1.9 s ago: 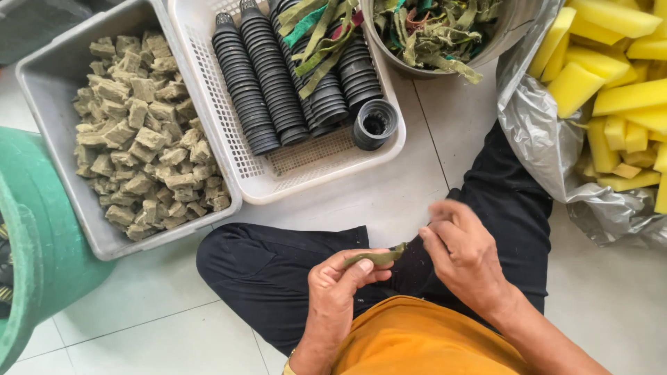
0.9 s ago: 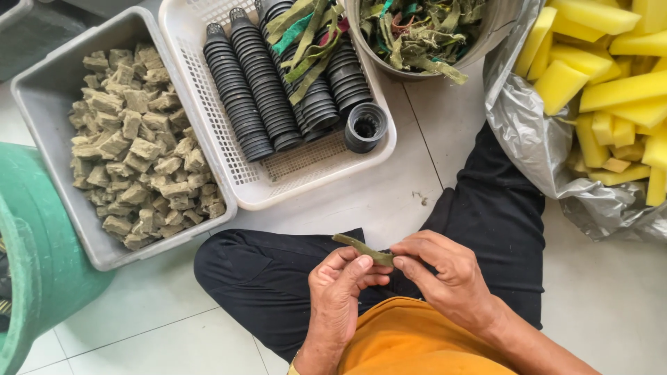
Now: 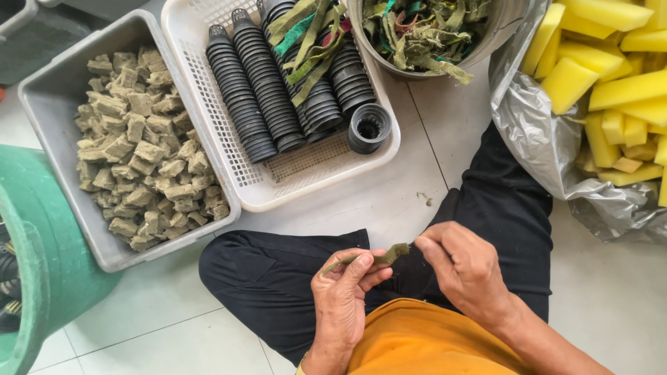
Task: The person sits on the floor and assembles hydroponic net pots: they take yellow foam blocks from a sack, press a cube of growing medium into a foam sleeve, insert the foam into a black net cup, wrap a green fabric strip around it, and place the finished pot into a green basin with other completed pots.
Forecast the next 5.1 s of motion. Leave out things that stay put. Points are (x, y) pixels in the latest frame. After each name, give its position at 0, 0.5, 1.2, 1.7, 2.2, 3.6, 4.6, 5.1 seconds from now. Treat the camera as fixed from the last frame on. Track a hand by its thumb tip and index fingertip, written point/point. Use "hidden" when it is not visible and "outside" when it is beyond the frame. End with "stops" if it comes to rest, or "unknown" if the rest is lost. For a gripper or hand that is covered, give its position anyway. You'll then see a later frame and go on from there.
olive green fabric strip: (370, 259) (376, 274) (377, 265) (367, 257) (369, 258) (371, 252) (384, 260) (395, 262)
left hand: (365, 256)/(369, 252) (392, 270)/(391, 256) (382, 265)/(382, 257) (371, 259)/(370, 251) (365, 259)/(365, 249) (372, 258)/(377, 257) (390, 266)/(395, 266) (394, 269)/(400, 267)
right hand: (419, 244)/(423, 243) (405, 261)/(405, 255) (414, 251)/(415, 250) (406, 263)/(408, 255) (402, 269)/(401, 252) (401, 265)/(396, 248) (411, 262)/(408, 259) (410, 268)/(405, 251)

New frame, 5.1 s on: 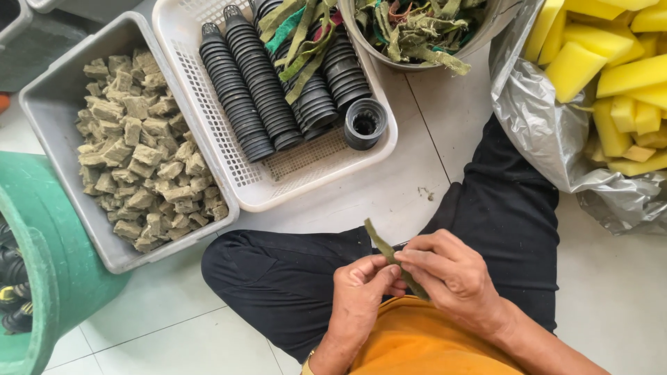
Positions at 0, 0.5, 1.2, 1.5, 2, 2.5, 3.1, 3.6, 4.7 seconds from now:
olive green fabric strip: (394, 258) (396, 272) (401, 280) (401, 272) (396, 281) (394, 285) (398, 263) (403, 263) (399, 283)
left hand: (394, 265)/(400, 262) (394, 279)/(401, 268) (398, 273)/(402, 277) (397, 271)/(404, 263) (392, 282)/(398, 271) (392, 284)/(400, 266) (396, 274)/(397, 266) (398, 274)/(400, 259) (397, 281)/(400, 278)
right hand: (408, 264)/(403, 248) (421, 245)/(423, 242) (418, 252)/(419, 249) (408, 266)/(407, 250) (427, 238)/(434, 238) (424, 242)/(428, 241) (408, 265)/(411, 258) (414, 263)/(413, 247) (431, 229)/(436, 230)

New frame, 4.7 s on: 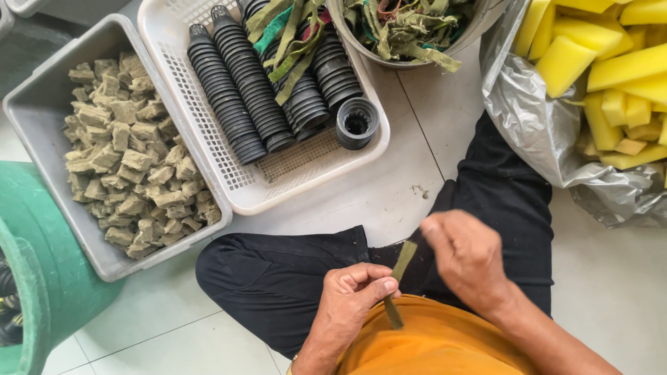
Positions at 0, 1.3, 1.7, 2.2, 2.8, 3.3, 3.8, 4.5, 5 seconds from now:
olive green fabric strip: (394, 283) (387, 261) (396, 270) (377, 253) (377, 250) (365, 246) (354, 247) (356, 250) (356, 253)
left hand: (392, 281)/(395, 278) (383, 271)/(383, 249) (390, 279)/(392, 256) (366, 254)/(372, 246) (385, 262)/(397, 268) (370, 253)/(386, 249) (362, 251)/(366, 252) (363, 255)/(369, 250) (365, 259)/(370, 251)
right hand: (424, 228)/(429, 229) (403, 268)/(406, 256) (416, 256)/(415, 256) (406, 270)/(397, 262) (399, 262)/(401, 254) (412, 257)/(415, 246) (426, 241)/(432, 239) (411, 254)/(413, 244) (427, 241)/(427, 228)

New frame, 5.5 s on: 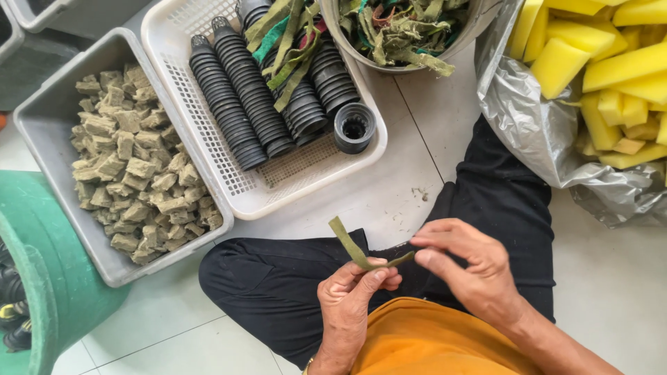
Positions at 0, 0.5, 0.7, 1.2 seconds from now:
right hand: (425, 251)/(419, 240) (399, 266)/(401, 250) (427, 249)/(426, 241) (415, 262)/(410, 249)

